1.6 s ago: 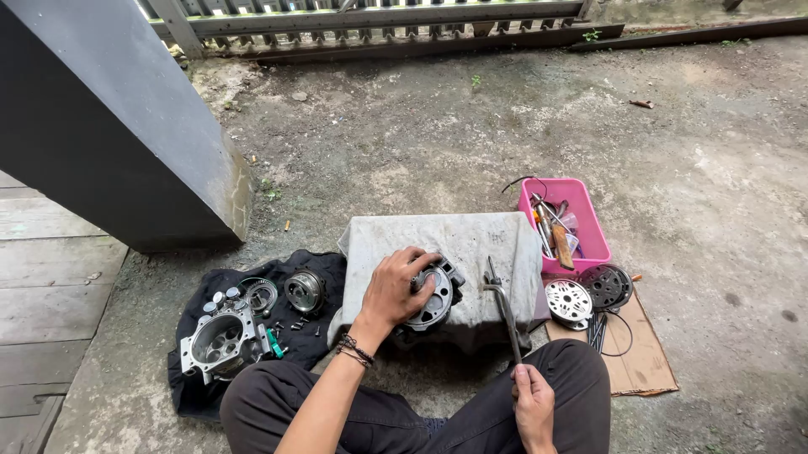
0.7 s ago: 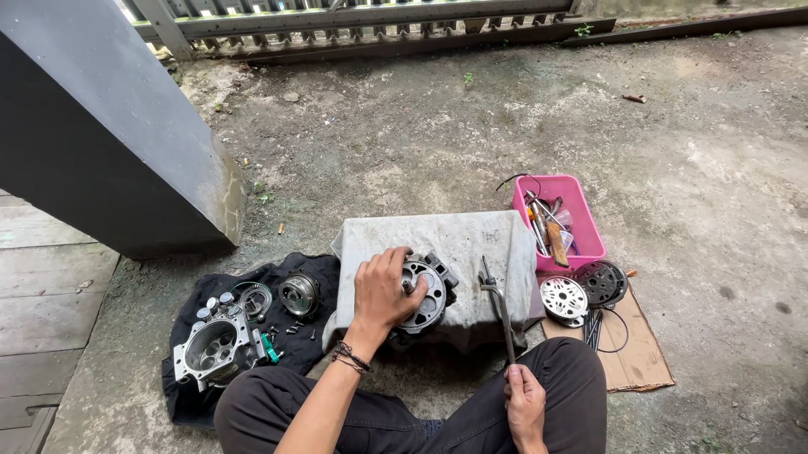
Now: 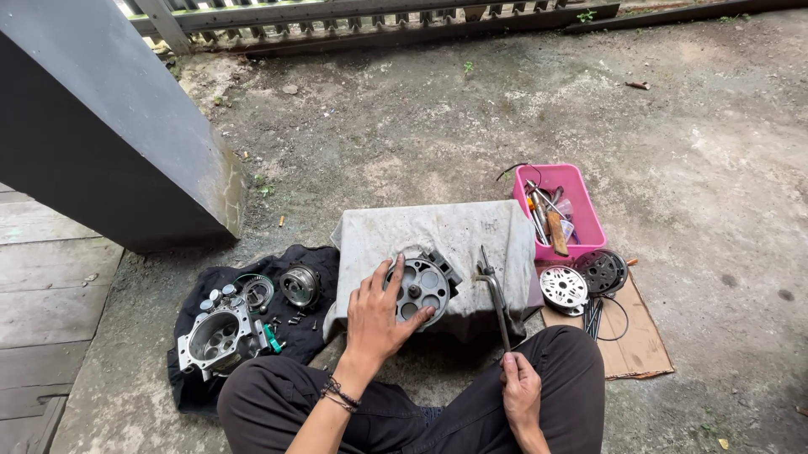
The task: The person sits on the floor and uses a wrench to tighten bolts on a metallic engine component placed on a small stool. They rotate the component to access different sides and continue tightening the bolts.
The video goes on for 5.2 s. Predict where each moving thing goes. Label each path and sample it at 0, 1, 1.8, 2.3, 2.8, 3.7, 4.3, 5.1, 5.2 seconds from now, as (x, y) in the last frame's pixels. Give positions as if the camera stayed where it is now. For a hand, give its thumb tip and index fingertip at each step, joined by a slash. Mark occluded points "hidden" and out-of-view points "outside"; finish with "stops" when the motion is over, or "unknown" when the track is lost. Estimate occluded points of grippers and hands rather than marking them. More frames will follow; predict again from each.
L-shaped socket wrench: (500, 315) (501, 315) (501, 316) (501, 316) (495, 314) (447, 266) stops
left hand: (435, 308)/(400, 254) (423, 305)/(411, 261) (422, 308)/(410, 256) (390, 311)/(402, 260) (413, 310)/(398, 262) (370, 283)/(375, 293) (335, 277)/(366, 265) (430, 289)/(403, 253) (425, 288)/(403, 253)
right hand: (508, 357)/(498, 369) (509, 357)/(498, 369) (508, 356)/(498, 369) (508, 357)/(499, 369) (503, 351)/(494, 365) (462, 287)/(466, 285) stops

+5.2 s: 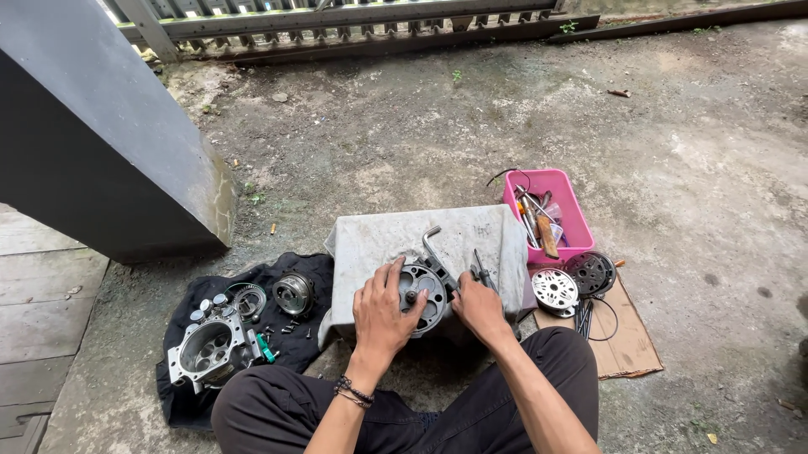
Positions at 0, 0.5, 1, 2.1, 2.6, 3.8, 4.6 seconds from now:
left hand: (426, 293)/(403, 258) (418, 279)/(399, 252) (434, 287)/(400, 251) (423, 302)/(395, 253) (422, 301)/(396, 254) (397, 306)/(386, 264) (396, 308)/(382, 278)
right hand: (456, 294)/(467, 290) (455, 292)/(467, 289) (456, 291)/(469, 290) (467, 289)/(461, 274) (422, 303)/(412, 288) (422, 298)/(413, 273) (435, 291)/(430, 264)

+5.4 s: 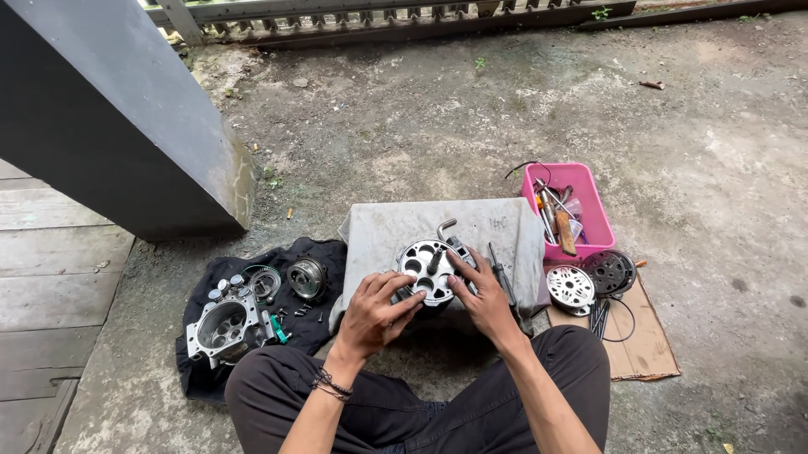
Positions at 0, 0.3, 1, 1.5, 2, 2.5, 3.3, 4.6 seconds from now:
metal compressor body with shaft: (428, 275) (430, 276) (441, 269) (455, 261) (434, 259) (431, 259) (436, 261) (440, 261)
left hand: (420, 301)/(425, 293) (422, 299)/(399, 264) (423, 280)/(412, 264) (433, 254)/(428, 242) (409, 246)/(410, 238) (410, 247)/(412, 240) (413, 257)/(394, 248) (416, 262)/(398, 243)
right hand: (447, 278)/(446, 251) (449, 277)/(448, 249) (462, 274)/(465, 246) (473, 274)/(484, 249) (451, 264)/(464, 240) (447, 267)/(462, 241) (447, 270)/(465, 245) (454, 272)/(463, 251)

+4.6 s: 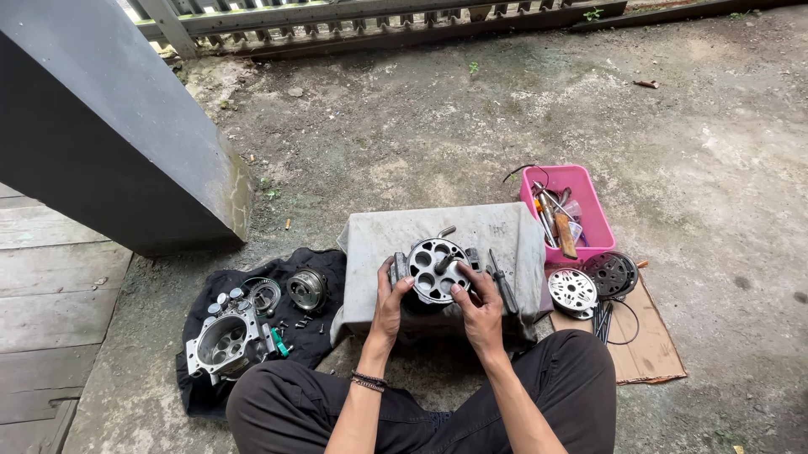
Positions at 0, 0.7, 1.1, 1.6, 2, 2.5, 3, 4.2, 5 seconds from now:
metal compressor body with shaft: (437, 274) (428, 273) (405, 281) (404, 279) (420, 276) (417, 278) (404, 286) stops
left hand: (413, 275)/(394, 256) (402, 274)/(395, 256) (381, 292)/(372, 267) (383, 289)/(379, 260) (404, 281)/(402, 261) (394, 286)/(395, 261) (377, 300)/(378, 272) (374, 280)/(372, 261) (355, 276)/(359, 269)
right hand: (452, 284)/(460, 262) (441, 282)/(450, 260) (417, 288)/(421, 264) (419, 284)/(420, 261) (441, 280)/(444, 259) (434, 280)/(438, 259) (418, 293)/(418, 270) (420, 287)/(446, 256) (421, 286)/(448, 256)

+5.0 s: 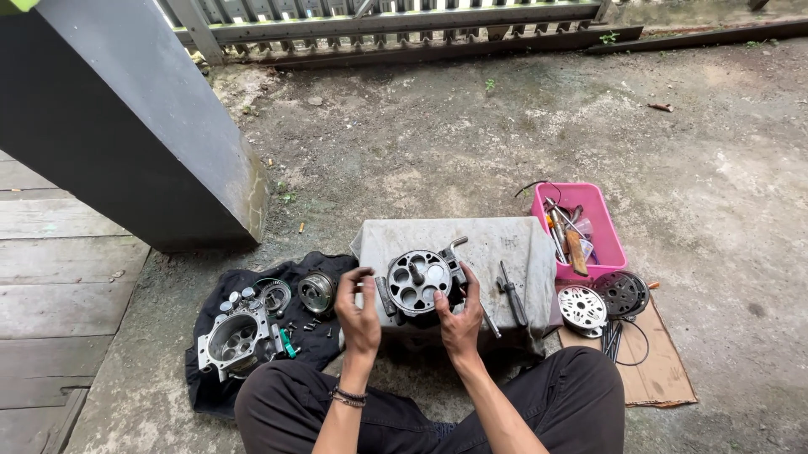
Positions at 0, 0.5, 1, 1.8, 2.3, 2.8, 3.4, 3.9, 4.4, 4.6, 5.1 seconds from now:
metal compressor body with shaft: (418, 285) (425, 286) (421, 285) (424, 284) (420, 284) (420, 284) (427, 282) (429, 281) (422, 279) (423, 280) (440, 278)
left hand: (372, 276)/(375, 270) (420, 268)/(420, 265) (354, 260)/(365, 277) (407, 270)/(408, 271) (368, 270)/(375, 269) (361, 273)/(363, 292) (420, 262)/(418, 260) (417, 258)/(412, 261) (371, 243)/(379, 266) (420, 276)/(409, 250) (441, 270)/(440, 254)
right hand: (435, 290)/(462, 262) (436, 292)/(463, 263) (436, 290)/(463, 261) (434, 290)/(460, 263) (435, 290)/(461, 262) (434, 289)/(460, 261) (436, 289)/(461, 261) (435, 288)/(462, 258) (434, 286)/(460, 256) (435, 286)/(460, 258) (454, 281)/(474, 259)

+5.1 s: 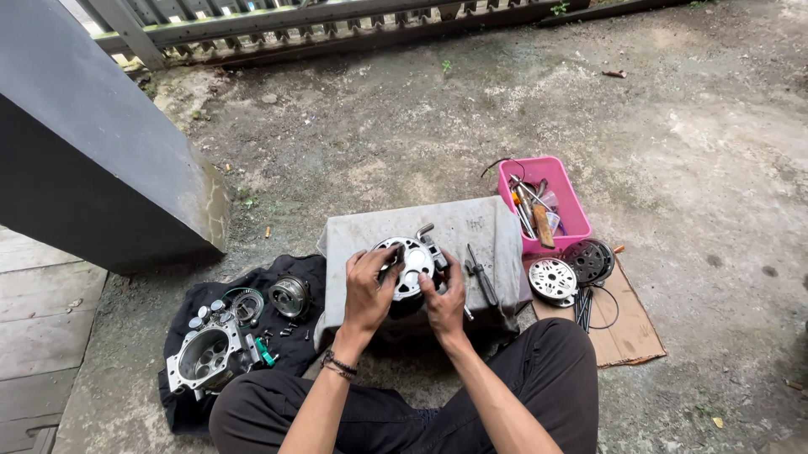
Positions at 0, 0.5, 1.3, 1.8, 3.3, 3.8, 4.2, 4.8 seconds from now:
metal compressor body with shaft: (404, 272) (408, 272) (422, 283) (420, 285) (378, 282) (386, 286) (389, 289) (392, 287)
left hand: (404, 265)/(402, 249) (410, 263)/(411, 246) (435, 283)/(439, 271) (420, 306)/(382, 253) (410, 314)/(365, 282) (426, 315)/(381, 287) (427, 318)/(385, 290) (442, 325)/(393, 258)
right hand: (419, 274)/(438, 249) (422, 273)/(440, 250) (446, 290)/(458, 259) (442, 297)/(450, 253) (397, 304)/(412, 244) (426, 312)/(427, 309) (469, 282)/(471, 260) (474, 269)/(469, 258)

